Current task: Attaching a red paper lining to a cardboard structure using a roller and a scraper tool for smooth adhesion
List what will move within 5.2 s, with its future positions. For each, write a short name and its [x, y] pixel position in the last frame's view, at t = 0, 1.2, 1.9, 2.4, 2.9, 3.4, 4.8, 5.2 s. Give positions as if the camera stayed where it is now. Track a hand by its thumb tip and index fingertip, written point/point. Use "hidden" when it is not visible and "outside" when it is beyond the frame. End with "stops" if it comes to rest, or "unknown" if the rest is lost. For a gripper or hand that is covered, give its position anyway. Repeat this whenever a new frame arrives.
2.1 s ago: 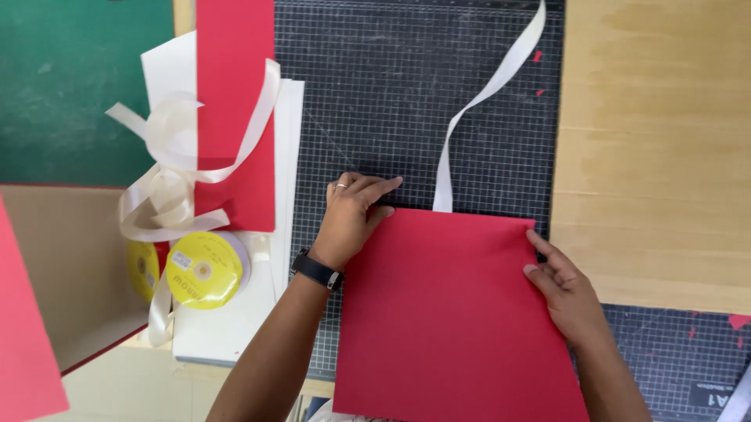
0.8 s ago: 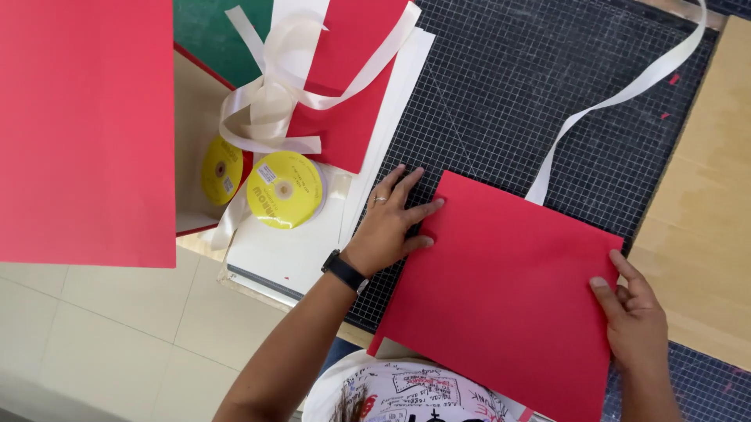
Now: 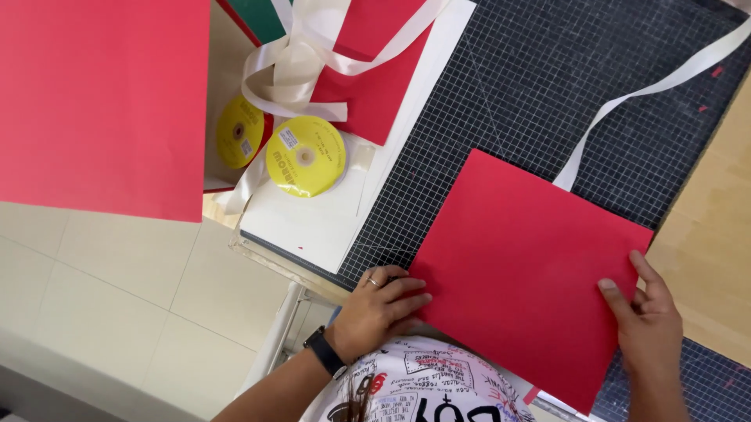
square red paper sheet: [530, 275] [524, 270] [526, 265] [527, 264] [525, 265] [527, 265] [512, 266] [512, 266]
left hand: [424, 320]/[430, 297] [402, 304]/[392, 278] [399, 301]/[386, 289] [399, 299]/[383, 287] [390, 302]/[388, 286] [414, 279]/[416, 268] [514, 226]/[519, 180] [556, 252]/[568, 205]
right hand: [607, 281]/[634, 252] [557, 347]/[579, 310] [534, 366]/[537, 356] [533, 366]/[536, 357] [533, 368]/[536, 356] [531, 370]/[533, 356] [480, 379]/[488, 362] [474, 378]/[488, 360]

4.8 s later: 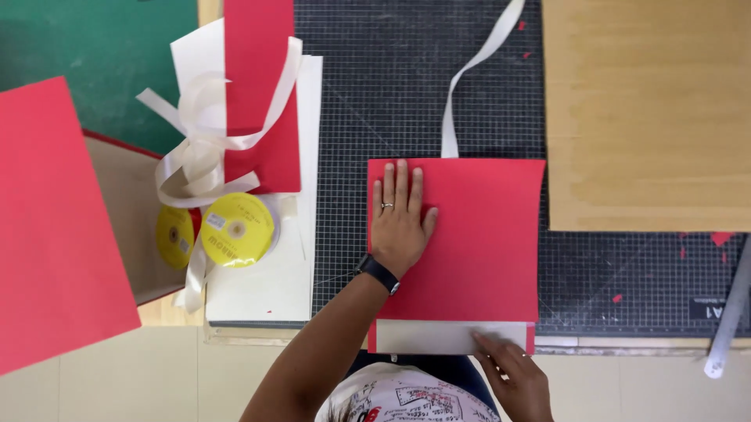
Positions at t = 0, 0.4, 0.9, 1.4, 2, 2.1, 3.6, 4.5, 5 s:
small red plastic scraper: hidden outside outside outside outside outside outside [432, 194] [400, 209]
left hand: [436, 207]/[418, 169] [482, 212]/[468, 170] [526, 207]/[516, 164] [503, 275]/[510, 232] [456, 238]/[446, 194] [458, 241]/[449, 195] [456, 228]/[443, 189] [447, 346]/[447, 327] [438, 352]/[441, 355]
right hand: [478, 354]/[476, 334] [474, 355]/[476, 333] [473, 355]/[476, 335] [472, 355]/[475, 334] [585, 303]/[591, 283] [663, 265]/[672, 252] outside [444, 198]/[438, 176] [415, 209]/[408, 192]

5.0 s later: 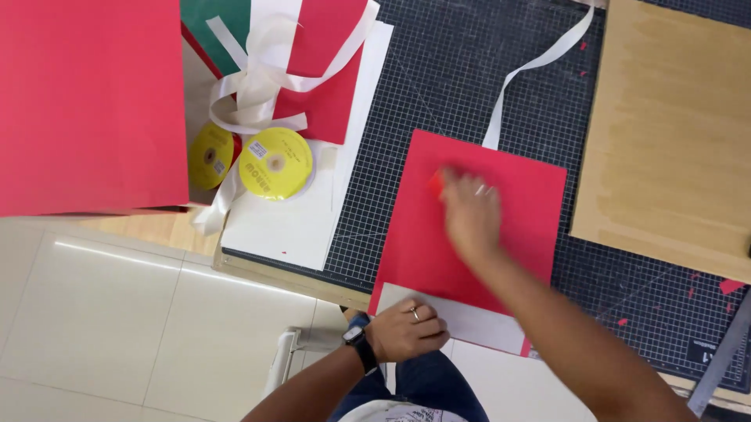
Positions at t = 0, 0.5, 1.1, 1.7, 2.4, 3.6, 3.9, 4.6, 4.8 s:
small red plastic scraper: [438, 183] [392, 241] [392, 232] [406, 210] [420, 128] [534, 161] [538, 159] [425, 215] [551, 230]
right hand: [449, 191]/[446, 173] [402, 250]/[392, 229] [402, 242]/[392, 220] [415, 219]/[408, 198] [429, 138]/[428, 111] [528, 173]/[554, 157] [534, 170]/[560, 153] [421, 223]/[431, 202] [538, 239]/[563, 226]

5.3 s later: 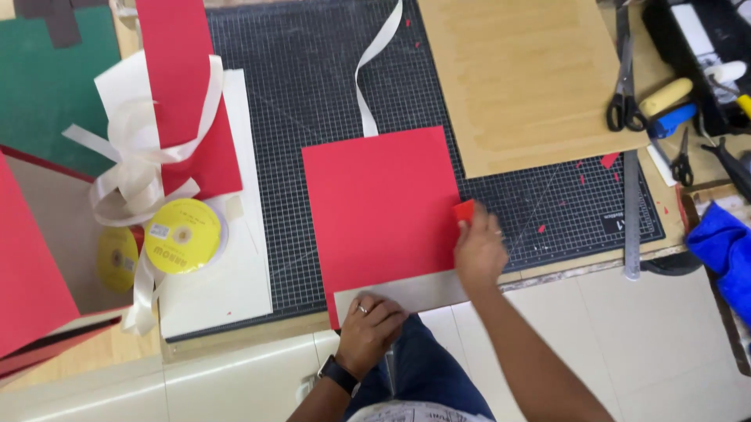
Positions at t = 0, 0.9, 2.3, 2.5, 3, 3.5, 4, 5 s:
small red plastic scraper: [466, 212] [414, 176] [407, 144] [405, 205] [379, 140] [372, 142] [373, 142] [351, 140]
left hand: [404, 318]/[407, 315] [417, 320]/[417, 310] [414, 306]/[416, 305] [416, 305]/[417, 303] [414, 307]/[416, 305] stops
right hand: [464, 223]/[479, 203] [439, 182]/[413, 164] [431, 152]/[408, 133] [428, 207]/[398, 195] [403, 142]/[382, 131] [398, 142]/[374, 132] [393, 142]/[373, 132] [376, 143]/[357, 130]

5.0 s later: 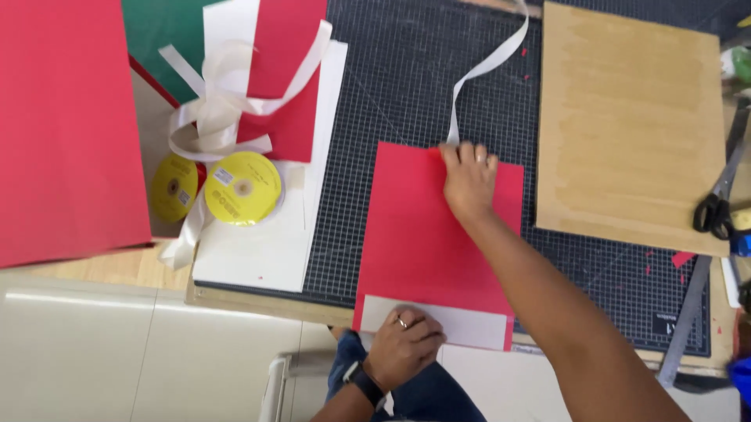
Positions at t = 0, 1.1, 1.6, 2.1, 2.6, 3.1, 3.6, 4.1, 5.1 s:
small red plastic scraper: [435, 154] [440, 149] [384, 140] [390, 181] [365, 256] [372, 261] [388, 237] [394, 289] [457, 206]
left hand: [443, 338]/[446, 337] [433, 339]/[441, 342] [433, 344]/[437, 342] [431, 340]/[434, 343] [435, 341]/[440, 344] [436, 343]/[439, 346] [433, 350]/[438, 352] [436, 345]/[439, 345] [435, 348]/[441, 344]
right hand: [459, 165]/[445, 146] [456, 169]/[460, 136] [394, 161]/[401, 122] [400, 194]/[392, 168] [398, 266]/[367, 238] [409, 270]/[369, 243] [414, 243]/[387, 219] [423, 295]/[392, 274] [473, 213]/[465, 191]

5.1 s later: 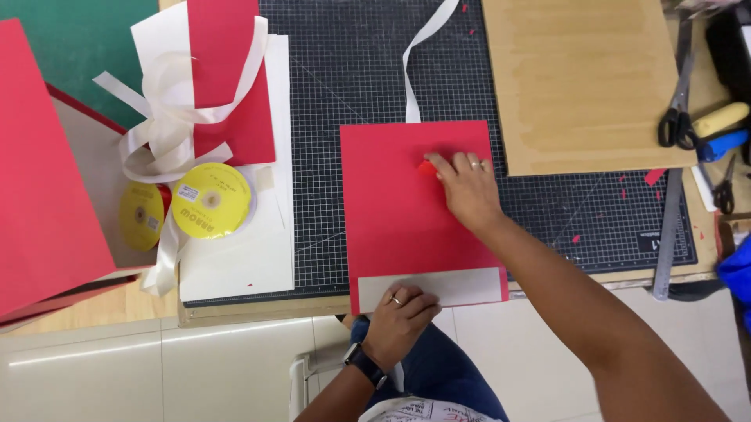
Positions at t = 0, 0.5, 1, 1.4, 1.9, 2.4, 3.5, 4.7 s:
small red plastic scraper: [427, 169] [446, 148] [457, 167] [463, 178] [477, 247] [398, 251] [484, 254] [441, 230]
left hand: [434, 310]/[439, 305] [436, 311]/[441, 308] [435, 311]/[439, 307] [433, 312]/[440, 302] [438, 310]/[444, 299] [428, 311]/[430, 296] [421, 308]/[421, 298] [435, 301]/[421, 287]
right hand: [443, 172]/[432, 153] [459, 151]/[452, 137] [470, 169]/[465, 155] [476, 179]/[471, 166] [500, 237]/[472, 238] [408, 234]/[386, 249] [494, 242]/[478, 250] [452, 237]/[448, 221]

